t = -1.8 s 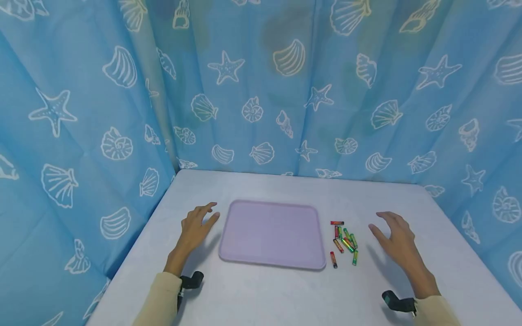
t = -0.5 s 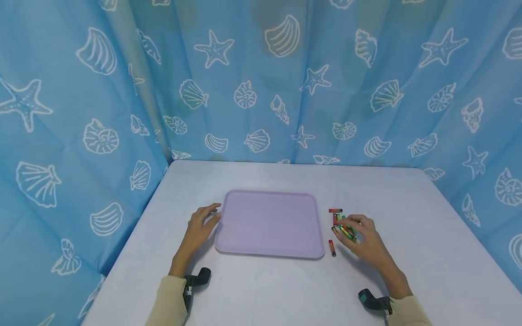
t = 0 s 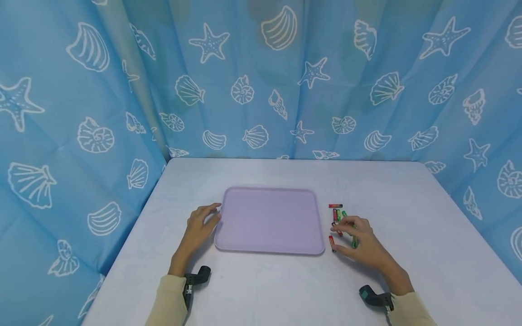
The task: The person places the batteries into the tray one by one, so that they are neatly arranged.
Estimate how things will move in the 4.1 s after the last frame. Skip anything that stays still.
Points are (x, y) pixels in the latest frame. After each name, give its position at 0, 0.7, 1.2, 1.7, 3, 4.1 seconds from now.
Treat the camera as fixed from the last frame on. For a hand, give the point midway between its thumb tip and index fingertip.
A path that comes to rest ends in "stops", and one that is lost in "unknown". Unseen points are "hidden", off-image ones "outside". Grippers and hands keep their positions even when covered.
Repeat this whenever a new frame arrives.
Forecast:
red battery: (332, 243) (333, 244) (335, 231) (330, 225) (289, 210) (255, 209)
right hand: (334, 236) (334, 240) (336, 230) (330, 222) (290, 210) (258, 210)

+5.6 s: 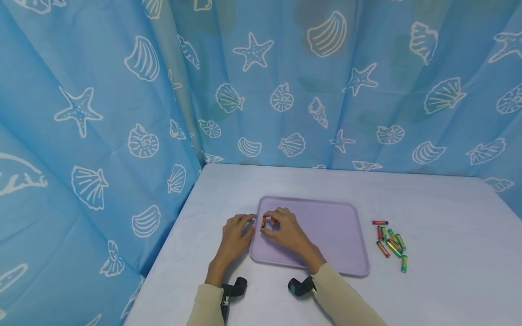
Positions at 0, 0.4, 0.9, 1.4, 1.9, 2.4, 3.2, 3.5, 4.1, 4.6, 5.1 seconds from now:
red battery: (383, 249) (383, 249) (383, 249) (383, 249) (383, 249) (383, 249) (383, 249) (383, 249) (383, 249) (382, 249) (374, 240)
right hand: (267, 222) (265, 223) (263, 224) (263, 225) (276, 219) (317, 226) (380, 239) (382, 243) (381, 242) (380, 247) (373, 240)

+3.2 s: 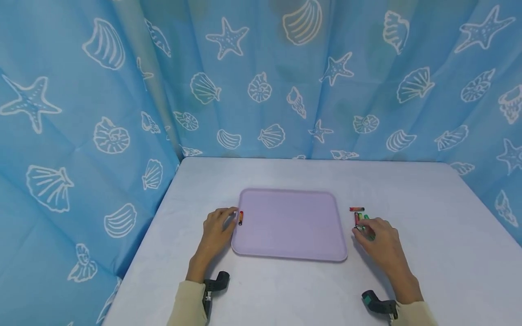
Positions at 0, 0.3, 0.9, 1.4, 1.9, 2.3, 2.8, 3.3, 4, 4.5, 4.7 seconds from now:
red battery: (358, 234) (358, 234) (358, 234) (358, 236) (351, 228) (332, 223) (307, 223) (291, 225) (269, 218) (258, 217) (253, 218)
right hand: (356, 226) (358, 230) (357, 229) (356, 233) (350, 227) (332, 222) (308, 222) (293, 224) (272, 217) (261, 218) (257, 218)

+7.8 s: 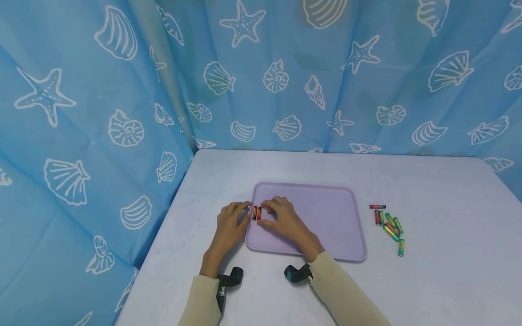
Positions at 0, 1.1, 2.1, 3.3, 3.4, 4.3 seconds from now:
red battery: (377, 217) (377, 217) (379, 217) (356, 215) (351, 215) (320, 219)
right hand: (264, 213) (334, 210) (377, 215) (356, 215) (351, 215) (321, 220)

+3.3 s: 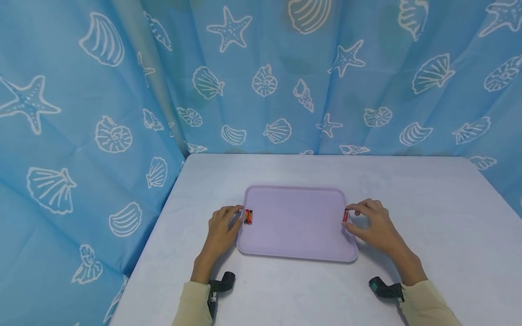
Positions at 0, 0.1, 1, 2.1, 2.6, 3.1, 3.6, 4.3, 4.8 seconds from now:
red battery: (346, 216) (340, 216) (310, 221) (274, 220) (265, 218) (259, 217) stops
right hand: (346, 215) (341, 216) (312, 221) (277, 221) (267, 219) (262, 217) (259, 216) (258, 215) (265, 215)

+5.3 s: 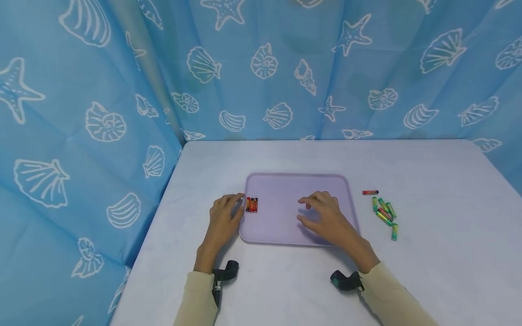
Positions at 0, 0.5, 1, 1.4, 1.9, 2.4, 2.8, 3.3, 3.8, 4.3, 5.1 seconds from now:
red battery: (384, 214) (384, 214) (384, 214) (384, 214) (384, 213) (384, 214) (382, 214) (379, 212) (355, 209) (326, 210) (302, 211)
green battery: (383, 218) (383, 218) (383, 218) (382, 218) (381, 217) (378, 221) (375, 221) (367, 223) hidden hidden (367, 224)
right hand: (301, 210) (333, 211) (367, 209) (381, 208) (389, 213) (388, 211) (382, 212) (378, 212) (355, 209) (327, 211) (304, 212)

